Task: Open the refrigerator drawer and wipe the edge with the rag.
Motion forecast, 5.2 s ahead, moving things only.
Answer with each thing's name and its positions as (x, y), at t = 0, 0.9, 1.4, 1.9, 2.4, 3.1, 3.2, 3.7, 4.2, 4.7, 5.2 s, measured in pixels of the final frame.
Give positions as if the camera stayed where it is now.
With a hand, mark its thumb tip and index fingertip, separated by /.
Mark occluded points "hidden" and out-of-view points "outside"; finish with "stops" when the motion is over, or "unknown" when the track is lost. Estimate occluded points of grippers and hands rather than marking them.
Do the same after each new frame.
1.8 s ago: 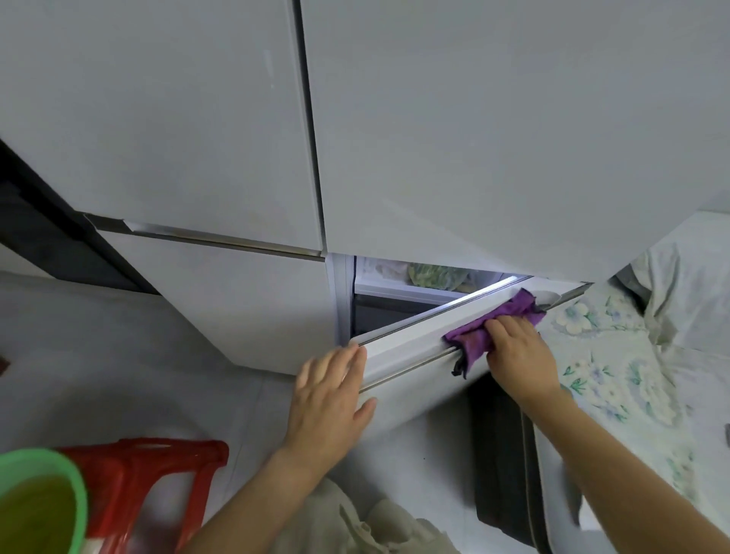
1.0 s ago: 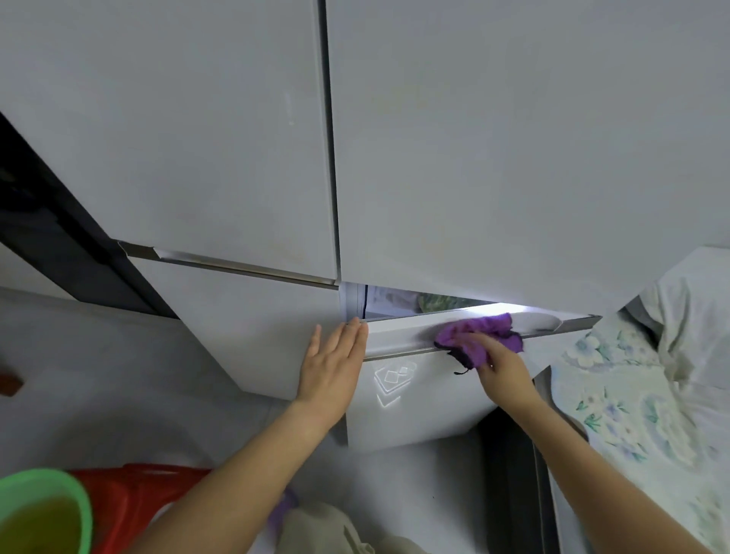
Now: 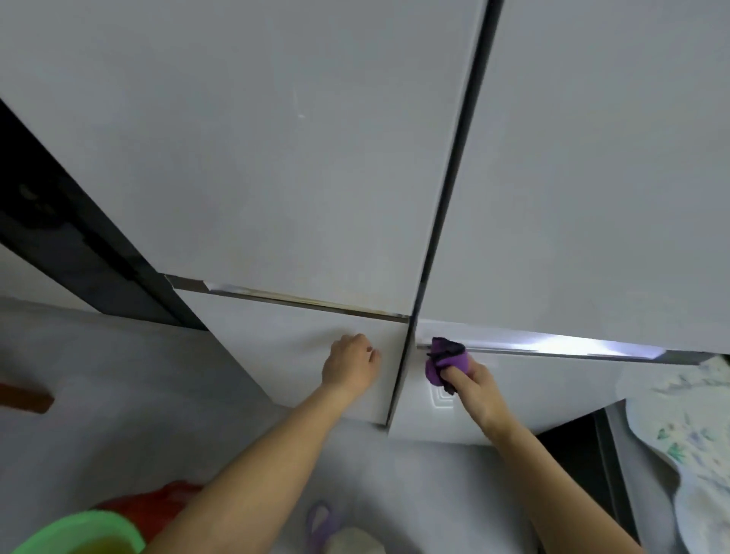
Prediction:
purple rag with black trim: (446, 362) (460, 390) (299, 419) (200, 330) (186, 288) (185, 465) (189, 491) (192, 481) (121, 494) (149, 504) (218, 486)
white refrigerator drawer door: (297, 348) (302, 363) (235, 416) (218, 420) (219, 423) (205, 405) (203, 405) (139, 428) (139, 428) (172, 427) (175, 420)
left hand: (376, 346)/(367, 354) (359, 347)/(363, 364) (279, 513)/(242, 486) (247, 545)/(200, 488) outside/(197, 484) (199, 490)/(217, 465) (197, 491)/(213, 467) (127, 467)/(185, 461) (88, 469)/(136, 440) (140, 470)/(144, 462) (228, 477)/(211, 456)
right hand: (446, 370)/(445, 380) (459, 386)/(469, 408) (301, 433)/(305, 454) (188, 343)/(187, 355) (182, 301)/(191, 306) (197, 496)/(189, 514) (206, 520)/(190, 540) (206, 414)/(169, 445) (157, 507)/(110, 474) (197, 495)/(188, 458) (216, 484)/(195, 443)

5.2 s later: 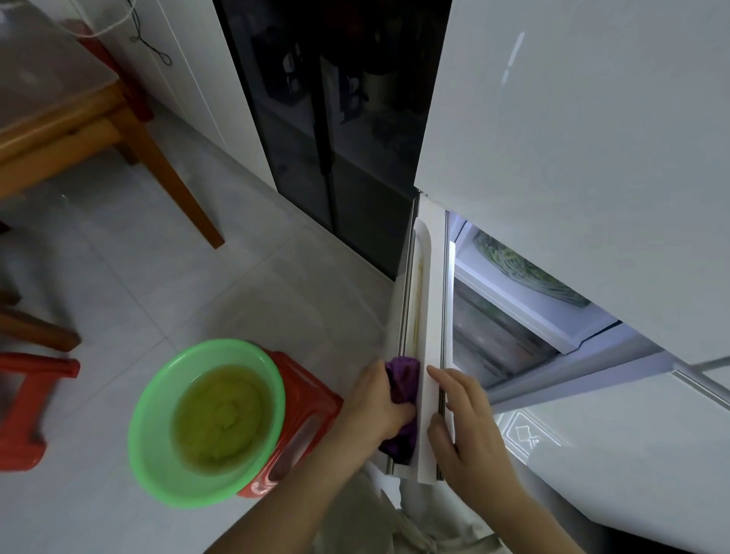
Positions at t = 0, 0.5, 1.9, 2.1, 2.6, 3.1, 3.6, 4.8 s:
purple rag with black trim: (401, 406) (411, 297) (386, 407) (381, 420) (395, 393) (393, 390) (318, 377) (490, 426)
white refrigerator drawer door: (422, 337) (421, 337) (415, 333) (418, 334) (417, 335) (418, 326) (412, 339) (456, 339)
left hand: (416, 405)/(399, 375) (416, 295)/(398, 276) (397, 411)/(382, 411) (399, 468)/(384, 444) (407, 435)/(392, 399) (365, 359)/(389, 361) (297, 351)/(313, 342) (474, 381)/(504, 391)
right hand: (438, 415)/(428, 366) (449, 424)/(430, 372) (446, 395)/(413, 366) (447, 404)/(414, 369) (455, 405)/(422, 371) (424, 358)/(408, 355) (385, 381)/(385, 365) (512, 391)/(503, 372)

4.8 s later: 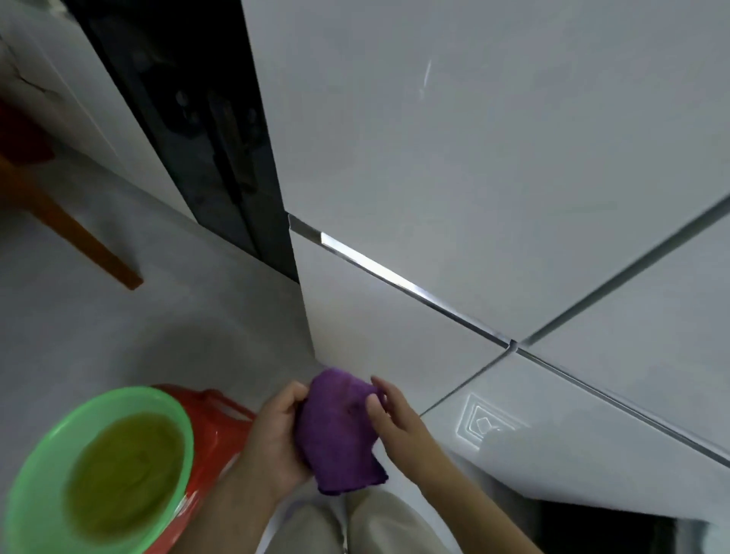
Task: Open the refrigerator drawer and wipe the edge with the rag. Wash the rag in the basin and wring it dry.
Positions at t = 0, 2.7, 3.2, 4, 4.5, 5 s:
purple rag with black trim: (339, 431) (116, 476) (88, 497) (114, 482) (31, 518) (109, 480)
left hand: (321, 391)/(340, 395) (77, 489)/(85, 487) (87, 481)/(96, 480) (80, 493)/(88, 490) unknown
right hand: (359, 394)/(363, 376) (124, 433)/(139, 421) (59, 509)/(73, 500) (128, 482)/(121, 465) outside/(28, 527) (116, 441)/(139, 431)

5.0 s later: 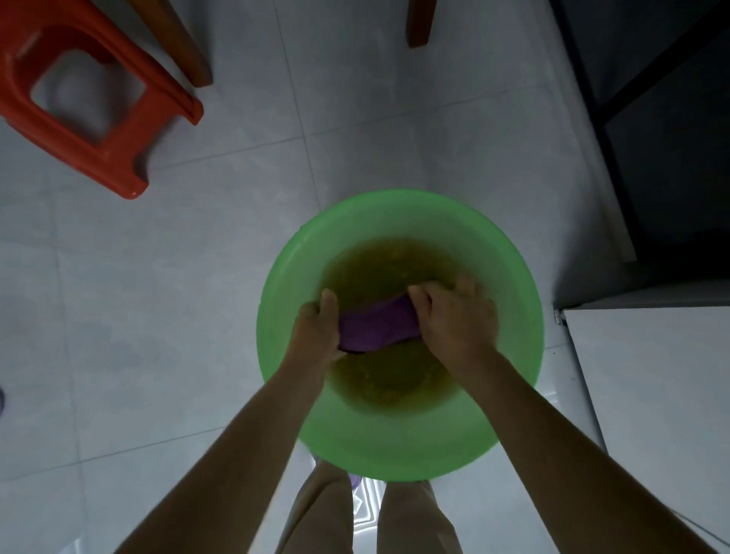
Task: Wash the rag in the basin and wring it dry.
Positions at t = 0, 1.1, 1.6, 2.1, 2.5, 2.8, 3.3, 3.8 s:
purple rag with black trim: (379, 324) (391, 366) (394, 347) (398, 325) (396, 349) (384, 359) (275, 364) (279, 377)
left hand: (335, 287)/(345, 309) (400, 357)/(403, 340) unknown
right hand: (414, 281)/(429, 280) (393, 343)/(363, 306) unknown

